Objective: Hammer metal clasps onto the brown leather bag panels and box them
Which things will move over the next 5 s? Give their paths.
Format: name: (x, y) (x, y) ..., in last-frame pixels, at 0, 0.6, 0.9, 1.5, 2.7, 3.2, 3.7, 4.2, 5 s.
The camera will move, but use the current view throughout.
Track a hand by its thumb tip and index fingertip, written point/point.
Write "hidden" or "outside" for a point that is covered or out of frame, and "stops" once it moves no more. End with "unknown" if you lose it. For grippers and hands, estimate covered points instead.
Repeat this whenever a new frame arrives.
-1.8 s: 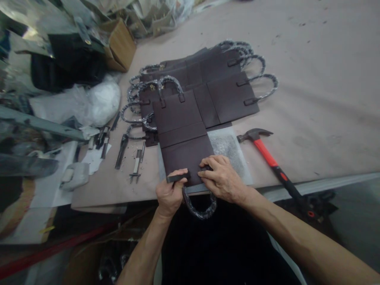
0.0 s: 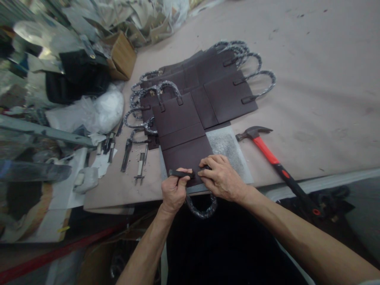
red and black claw hammer: (274, 162) (274, 162) (274, 162) (273, 163) (255, 165) (280, 161) stops
flat dark metal chisel: (180, 173) (184, 170) (182, 169) (186, 170) (191, 171) (190, 170) (144, 163) (156, 165) (156, 171)
two-pronged metal punch: (140, 168) (140, 168) (140, 168) (140, 168) (140, 168) (140, 168) (140, 168) (140, 168) (137, 156)
left hand: (187, 174)/(189, 172) (188, 171)/(190, 169) (188, 171)/(189, 169) (191, 172)/(192, 169) (193, 173)/(196, 171) (193, 174)/(196, 171) (152, 163)/(154, 162) (156, 171)/(157, 170) (139, 161)/(140, 158)
right hand: (202, 177)/(198, 177) (202, 176)/(198, 176) (205, 176)/(200, 174) (267, 161)/(270, 159) (243, 173)/(257, 183) (226, 165)/(224, 153) (201, 181)/(196, 168) (201, 179)/(197, 167) (201, 178)/(198, 166)

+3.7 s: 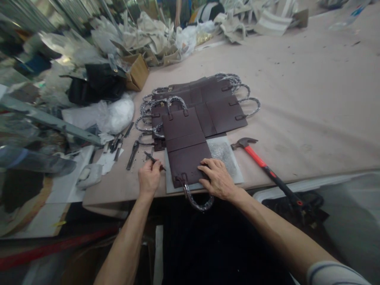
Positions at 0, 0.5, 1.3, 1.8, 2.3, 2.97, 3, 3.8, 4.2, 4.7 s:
flat dark metal chisel: (153, 160) (161, 164) (161, 170) stops
thin metal punch: (152, 151) (152, 151) (152, 151) (153, 149) (187, 162) (190, 166) (191, 166) (191, 167) (191, 169) (193, 170)
two-pronged metal punch: (146, 166) (146, 166) (144, 156) (142, 159) (140, 162) stops
left hand: (160, 161)/(161, 161) (161, 170)/(161, 170) (145, 160)/(145, 159) (151, 158)/(151, 158) (193, 165)/(191, 165) (192, 169)/(195, 169) (192, 169)/(195, 169) (192, 170)/(195, 171) (194, 172)/(197, 172) (195, 172)/(199, 172)
right hand: (201, 179)/(197, 168) (201, 177)/(198, 167) (201, 177)/(199, 167) (201, 179)/(199, 168) (201, 179)/(199, 168) (202, 179)/(199, 168) (202, 179)/(199, 168) (201, 180)/(199, 168) (252, 163)/(255, 158) (249, 159)/(253, 169)

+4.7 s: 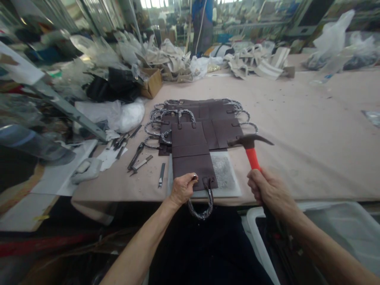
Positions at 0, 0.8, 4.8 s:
red and black claw hammer: (257, 173) (242, 183) hidden
brown leather bag panel: (191, 155) (191, 155) outside
left hand: (196, 179)/(199, 180) (195, 180)/(199, 179) outside
right hand: (248, 171)/(249, 180) (235, 184)/(240, 191) unknown

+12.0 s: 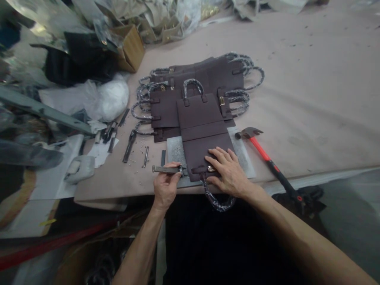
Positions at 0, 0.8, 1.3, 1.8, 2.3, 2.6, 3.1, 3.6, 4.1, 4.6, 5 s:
red and black claw hammer: (267, 159) (267, 159) (267, 159) (267, 159) (267, 159) (267, 159) (273, 163) (265, 171) (274, 167) (279, 156) (281, 157)
two-pronged metal punch: (168, 169) (182, 172) (183, 171) (183, 177) (189, 171) (194, 168) (196, 168) (195, 166) (196, 167) (193, 167) (179, 159)
left hand: (179, 171)/(177, 167) (191, 173)/(191, 170) (190, 172)/(191, 169) (190, 175)/(192, 172) (194, 171)/(196, 170) (197, 170)/(198, 169) (196, 171)/(200, 169) (196, 170)/(201, 168) (196, 170)/(199, 167) (196, 170)/(197, 168) (186, 163)/(188, 163)
right hand: (209, 176)/(206, 158) (210, 178)/(205, 158) (209, 178)/(206, 158) (210, 178)/(206, 158) (210, 178)/(206, 158) (233, 165)/(230, 153) (266, 167)/(273, 170) (266, 176)/(274, 184) (271, 175)/(282, 181) (270, 155)/(268, 150) (232, 173)/(230, 157)

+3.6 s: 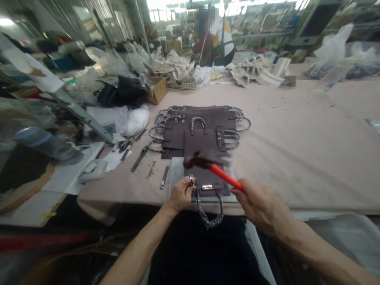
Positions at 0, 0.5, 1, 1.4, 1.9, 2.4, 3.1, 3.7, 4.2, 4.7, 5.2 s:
red and black claw hammer: (237, 185) (247, 187) (259, 186) stops
two-pronged metal punch: (192, 180) (192, 181) (188, 180) (177, 173) (205, 174) (210, 180) (212, 186) (211, 183) (207, 178) (211, 181) (212, 183)
left hand: (192, 185)/(196, 184) (191, 185)/(195, 183) (191, 185)/(193, 184) (185, 178)/(186, 178) (213, 178)/(212, 176) (217, 183)/(218, 180) (218, 185)/(221, 184) (218, 184)/(219, 182) (216, 182)/(217, 181) (218, 183)/(219, 182) (218, 185)/(220, 183)
right hand: (236, 186)/(242, 194) (242, 189)/(251, 196) (250, 183)/(250, 179) (221, 194)/(220, 180) (222, 195)/(222, 190) (225, 198)/(219, 192) (227, 199)/(220, 192) (227, 200)/(220, 192) (226, 198)/(218, 191) (229, 202)/(217, 191) (230, 204)/(218, 190)

